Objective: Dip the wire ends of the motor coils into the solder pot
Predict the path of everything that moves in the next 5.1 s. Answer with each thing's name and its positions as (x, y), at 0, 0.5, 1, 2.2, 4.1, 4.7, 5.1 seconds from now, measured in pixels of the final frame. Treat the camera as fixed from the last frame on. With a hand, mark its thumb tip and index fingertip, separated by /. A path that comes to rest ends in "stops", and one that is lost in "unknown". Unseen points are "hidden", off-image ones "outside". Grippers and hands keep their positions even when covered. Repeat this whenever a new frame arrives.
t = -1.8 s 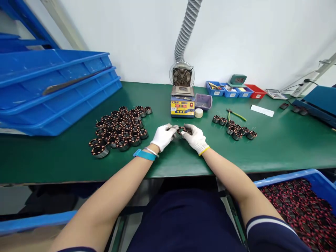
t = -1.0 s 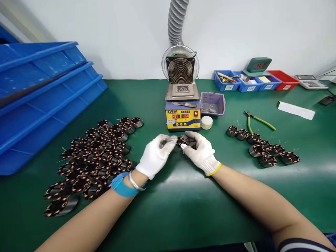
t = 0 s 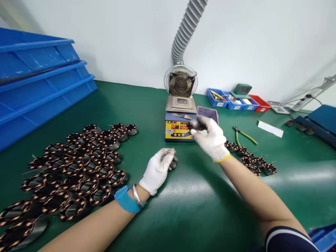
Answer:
copper-wound motor coil: (196, 125) (185, 88) (186, 87) hidden (237, 161) stops
copper-wound motor coil: (119, 178) (119, 178) (119, 178) (119, 178) hidden (171, 165) (173, 162)
left hand: (174, 151)/(175, 154) (180, 154)/(181, 156) (181, 155)/(182, 156) (177, 152)/(174, 139) (166, 182)/(160, 167) (172, 169)/(169, 163) (179, 165)/(174, 155)
right hand: (194, 130)/(196, 115) (186, 95)/(184, 85) (187, 96)/(184, 85) unknown

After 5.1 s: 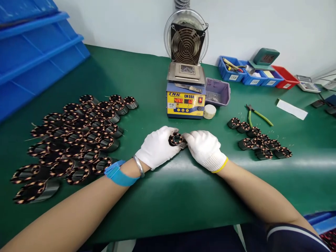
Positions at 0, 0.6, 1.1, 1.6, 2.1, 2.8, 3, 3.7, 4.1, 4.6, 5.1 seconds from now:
copper-wound motor coil: (176, 139) (173, 136) (176, 137) (181, 133) (184, 130) (182, 131) (184, 128) (180, 132) (201, 99) (195, 49) (194, 50)
left hand: (182, 143)/(177, 132) (181, 140)/(174, 131) (177, 141)/(177, 123) (165, 133)/(166, 134) (178, 140)/(178, 130) (185, 141)/(181, 145) (170, 137)/(169, 140) (175, 138)/(172, 146) (179, 143)/(178, 150) (184, 145)/(186, 148) (185, 144)/(187, 147)
right hand: (191, 140)/(186, 136) (193, 134)/(189, 130) (178, 141)/(177, 124) (182, 140)/(184, 123) (186, 131)/(186, 120) (184, 133)/(184, 119) (186, 131)/(188, 117) (181, 139)/(184, 120) (199, 105)/(205, 85) (195, 60)/(192, 42) (194, 62)/(191, 43)

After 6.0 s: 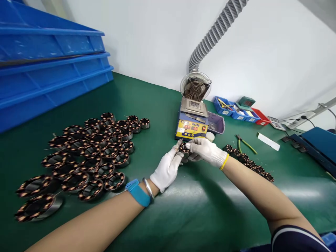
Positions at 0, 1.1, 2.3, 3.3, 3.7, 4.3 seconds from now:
copper-wound motor coil: (184, 148) (203, 101) (230, 165) stops
copper-wound motor coil: (121, 160) (121, 160) hidden (182, 164) (177, 162) (186, 158)
left hand: (182, 152)/(184, 141) (190, 159)/(188, 146) (171, 164)/(166, 154) (190, 170)/(181, 151) (186, 165)/(182, 155) (185, 166)/(181, 170)
right hand: (185, 145)/(186, 151) (201, 102)/(203, 98) (233, 163)/(229, 163) (193, 167)/(189, 154) (188, 162)/(185, 153) (189, 162)/(191, 149)

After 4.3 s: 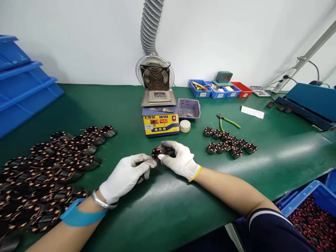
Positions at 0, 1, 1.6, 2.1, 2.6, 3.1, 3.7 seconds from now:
copper-wound motor coil: (159, 153) (159, 151) (160, 73) (155, 78) (151, 71) (137, 138) (157, 109)
left hand: (152, 163)/(150, 169) (150, 154)/(151, 160) (154, 155)/(157, 156) (155, 155)/(158, 157) (156, 155)/(159, 155) (144, 151)/(138, 135) (150, 152)/(144, 137)
right hand: (159, 157)/(162, 143) (160, 155)/(163, 143) (162, 80)/(165, 73) (159, 86)/(159, 78) (154, 81)/(155, 73) unknown

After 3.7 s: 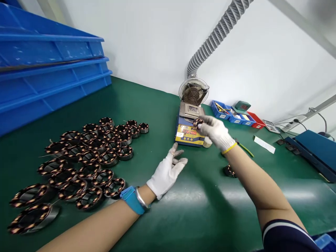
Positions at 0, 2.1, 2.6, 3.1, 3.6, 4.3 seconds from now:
copper-wound motor coil: (198, 124) hidden (224, 167) stops
copper-wound motor coil: (124, 152) hidden (156, 155) (182, 166) (181, 161) (187, 162)
left hand: (184, 160)/(176, 144) (169, 151)/(161, 146) (162, 156)/(158, 156) (186, 173)/(183, 163) (187, 166)/(184, 153) (184, 162)/(179, 168)

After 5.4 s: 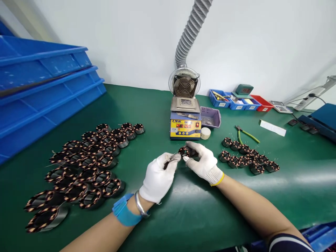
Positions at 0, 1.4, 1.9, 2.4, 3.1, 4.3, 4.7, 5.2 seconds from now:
copper-wound motor coil: (185, 152) (181, 91) (165, 144) (187, 97) (190, 95) hidden (229, 140) (230, 154)
copper-wound motor coil: (113, 188) (113, 188) (113, 188) (113, 188) (113, 188) (113, 188) (147, 174) (176, 162)
left hand: (176, 158)/(177, 161) (180, 153)/(180, 145) (167, 150)/(165, 137) (179, 153)/(172, 139) (180, 153)/(176, 142) (184, 158)/(180, 147) (140, 193)/(133, 182) (182, 166)/(174, 155)
right hand: (187, 157)/(187, 142) (183, 98)/(182, 85) unknown

